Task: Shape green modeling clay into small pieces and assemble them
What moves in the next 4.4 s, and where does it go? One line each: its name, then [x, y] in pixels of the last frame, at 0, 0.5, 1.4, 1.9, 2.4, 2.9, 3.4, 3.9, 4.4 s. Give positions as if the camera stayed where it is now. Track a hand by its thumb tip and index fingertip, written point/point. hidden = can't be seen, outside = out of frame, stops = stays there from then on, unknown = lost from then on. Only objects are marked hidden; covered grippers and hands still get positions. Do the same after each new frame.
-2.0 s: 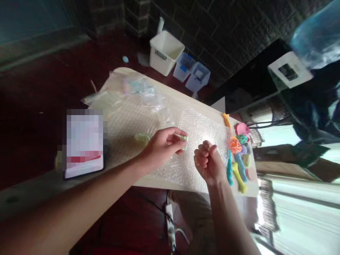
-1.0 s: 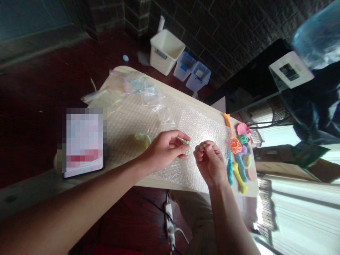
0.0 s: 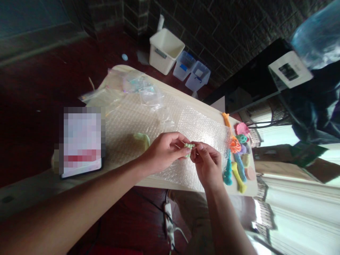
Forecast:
right hand: [198, 145]/[193, 147] [193, 149]/[194, 145] [201, 144]/[200, 140] [207, 147]/[207, 145] [203, 142]/[199, 143] [199, 142]/[197, 139] [199, 145]/[199, 140] [205, 140]/[198, 142] [200, 144]/[199, 142]

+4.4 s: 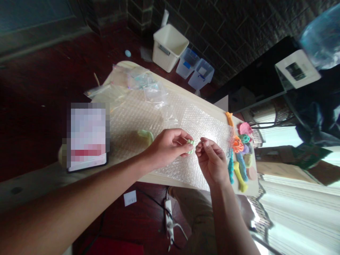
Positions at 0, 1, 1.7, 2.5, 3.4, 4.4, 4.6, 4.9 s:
small green beaded piece: [191, 145] [191, 145] [191, 146] [191, 146] [192, 146] [186, 157] stops
light green thread skein: [147, 135] [147, 135] [147, 135] [147, 135] [147, 135] [160, 142] [165, 142] [171, 140]
left hand: [196, 147]/[193, 142] [198, 149]/[194, 145] [196, 150]/[193, 146] [195, 150]/[193, 147] [197, 150]/[193, 142] [171, 152]/[171, 151] [176, 149]/[176, 147] [183, 145]/[182, 142]
right hand: [204, 142]/[203, 141] [196, 148]/[198, 145] [196, 150]/[199, 145] [197, 147]/[196, 146] [199, 148]/[198, 140] [196, 148]/[194, 145] [192, 150]/[190, 143] [185, 145]/[184, 141]

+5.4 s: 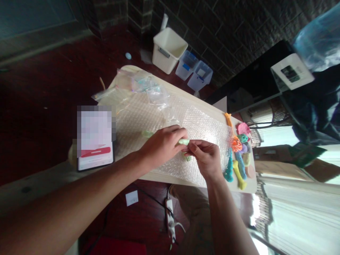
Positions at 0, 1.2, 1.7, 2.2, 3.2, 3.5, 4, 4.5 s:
light green thread skein: [176, 141] [178, 142] [178, 146] [178, 146] [176, 143] [166, 141] [150, 133] [149, 132]
left hand: [185, 143]/[185, 142] [191, 146]/[192, 147] [189, 148]/[192, 148] [189, 149]/[192, 148] [186, 144]/[188, 142] [182, 148]/[183, 149] [180, 147]/[178, 150] [180, 149]/[180, 147]
right hand: [190, 143]/[188, 142] [194, 149]/[194, 142] [192, 153]/[192, 152] [198, 148]/[198, 146] [209, 144]/[210, 147] [207, 145]/[209, 144] [204, 142]/[206, 145] [209, 144]/[208, 141]

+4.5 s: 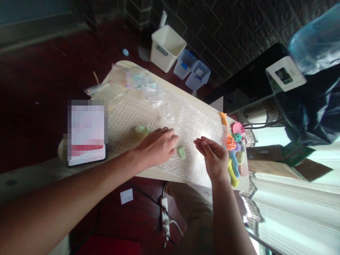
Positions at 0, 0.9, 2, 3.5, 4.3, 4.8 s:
small green beaded piece: [182, 152] hidden [184, 154] [186, 145] [178, 131] [179, 131]
left hand: [174, 146]/[175, 145] [188, 154]/[190, 153] [185, 157]/[182, 148] [186, 150]/[189, 143] [183, 136]/[183, 128] [184, 134]/[183, 127]
right hand: [203, 142]/[202, 139] [210, 149]/[208, 146] [207, 141]/[206, 149] [202, 137]/[199, 139] [193, 135]/[195, 137] [199, 130]/[193, 139]

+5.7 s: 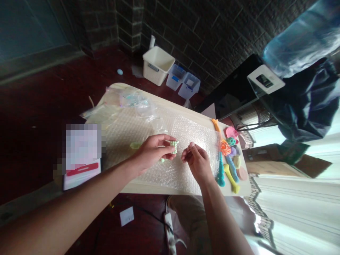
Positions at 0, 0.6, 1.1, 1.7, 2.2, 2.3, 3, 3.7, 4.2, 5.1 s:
right hand: [191, 144]/[186, 152] [186, 147]/[183, 144] [189, 146]/[186, 146] [191, 148]/[189, 146] [190, 149]/[189, 144] [191, 148]/[188, 146] [188, 148]/[187, 149] [188, 147]/[187, 154] [184, 148]/[184, 150] [182, 151]/[182, 150]

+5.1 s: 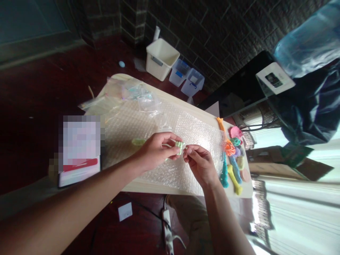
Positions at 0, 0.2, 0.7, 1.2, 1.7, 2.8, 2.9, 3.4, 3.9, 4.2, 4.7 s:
small green beaded piece: [180, 147] [180, 148] [180, 148] [180, 149] [181, 148] [181, 148] [181, 149] [181, 156] hidden hidden hidden
light green thread skein: [139, 142] [139, 142] [139, 142] [139, 142] [139, 142] [139, 142] [139, 142] [162, 150] [175, 147] [177, 149] [176, 151]
left hand: [183, 149]/[183, 142] [183, 151]/[183, 144] [182, 153]/[184, 146] [181, 154]/[183, 147] [181, 153]/[183, 146] [182, 155]/[183, 145] [183, 156]/[184, 144] [170, 154]/[171, 150] [180, 151]/[181, 147] [183, 153]/[186, 147] [179, 153]/[183, 149]
right hand: [188, 149]/[188, 148] [186, 152]/[188, 147] [185, 151]/[186, 150] [184, 153]/[186, 152] [184, 151]/[184, 150] [181, 152]/[181, 147] [182, 150]/[181, 146] [183, 155]/[181, 150] [183, 155]/[183, 148] [185, 154]/[185, 149] [183, 155]/[185, 152]

